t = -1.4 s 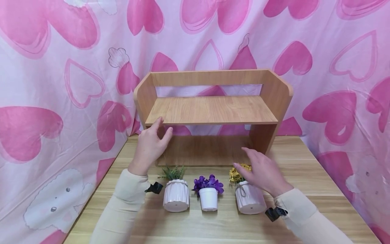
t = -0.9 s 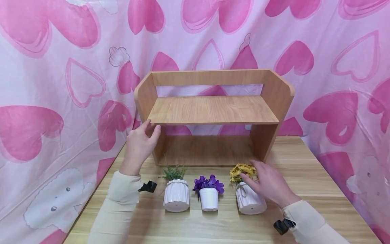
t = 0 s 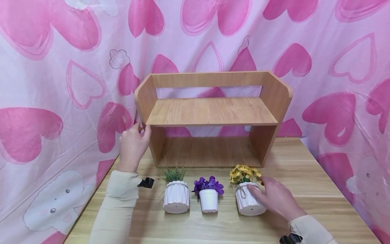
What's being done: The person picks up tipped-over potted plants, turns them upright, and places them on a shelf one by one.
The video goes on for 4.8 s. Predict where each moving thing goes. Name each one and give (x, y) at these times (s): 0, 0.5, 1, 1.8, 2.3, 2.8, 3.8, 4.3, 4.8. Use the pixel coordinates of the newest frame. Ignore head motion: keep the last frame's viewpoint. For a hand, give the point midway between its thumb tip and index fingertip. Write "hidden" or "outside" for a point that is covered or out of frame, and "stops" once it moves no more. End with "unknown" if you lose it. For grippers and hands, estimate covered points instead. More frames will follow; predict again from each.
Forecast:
right hand: (256, 184) (256, 189) (254, 195) (255, 194) (254, 192) (256, 190) (256, 190) (255, 195) (253, 198)

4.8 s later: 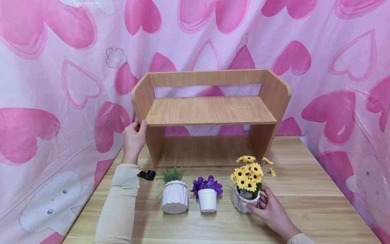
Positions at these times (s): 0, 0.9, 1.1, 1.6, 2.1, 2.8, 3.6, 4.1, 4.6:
yellow flowers in white ribbed pot: (247, 192) (248, 193) (248, 193) (247, 193) (247, 190) (251, 183) (254, 168) (254, 158) (255, 144)
right hand: (252, 198) (249, 195) (249, 195) (248, 194) (249, 193) (253, 184) (257, 168) (257, 157) (259, 143)

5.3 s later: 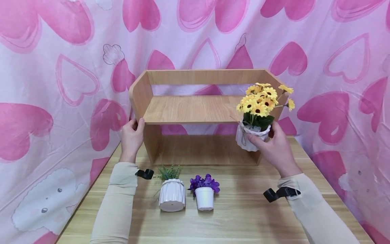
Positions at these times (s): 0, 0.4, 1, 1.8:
yellow flowers in white ribbed pot: (254, 127) (254, 118) (254, 111) (250, 105)
right hand: (257, 125) (256, 116) (257, 109) (253, 103)

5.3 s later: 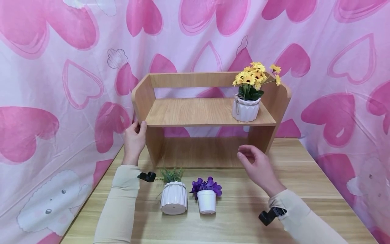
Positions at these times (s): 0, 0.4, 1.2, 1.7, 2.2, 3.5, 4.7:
purple flowers in small white pot: (207, 195) (207, 195) (207, 195) (207, 195) (206, 194) (204, 195) (211, 187)
right hand: (240, 151) (234, 168) (227, 189) (219, 196) (213, 193) (208, 189) (215, 186)

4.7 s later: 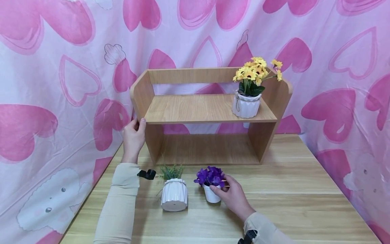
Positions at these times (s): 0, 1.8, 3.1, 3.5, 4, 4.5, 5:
purple flowers in small white pot: (211, 184) (211, 186) (212, 167) (211, 159) (208, 150) (209, 139) (210, 126)
right hand: (215, 183) (212, 188) (213, 168) (212, 159) (209, 153) (210, 140) (210, 126)

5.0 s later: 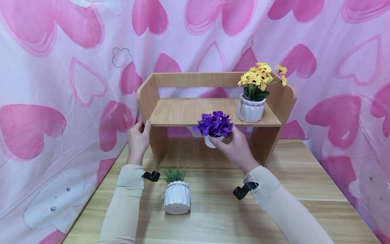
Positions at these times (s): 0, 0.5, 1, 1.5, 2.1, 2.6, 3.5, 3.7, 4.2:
purple flowers in small white pot: (215, 129) (213, 120) (211, 113) (212, 108) (210, 104) stops
right hand: (215, 129) (213, 119) (212, 111) (214, 107) (213, 103) (215, 103) (221, 109) (221, 113) (219, 123)

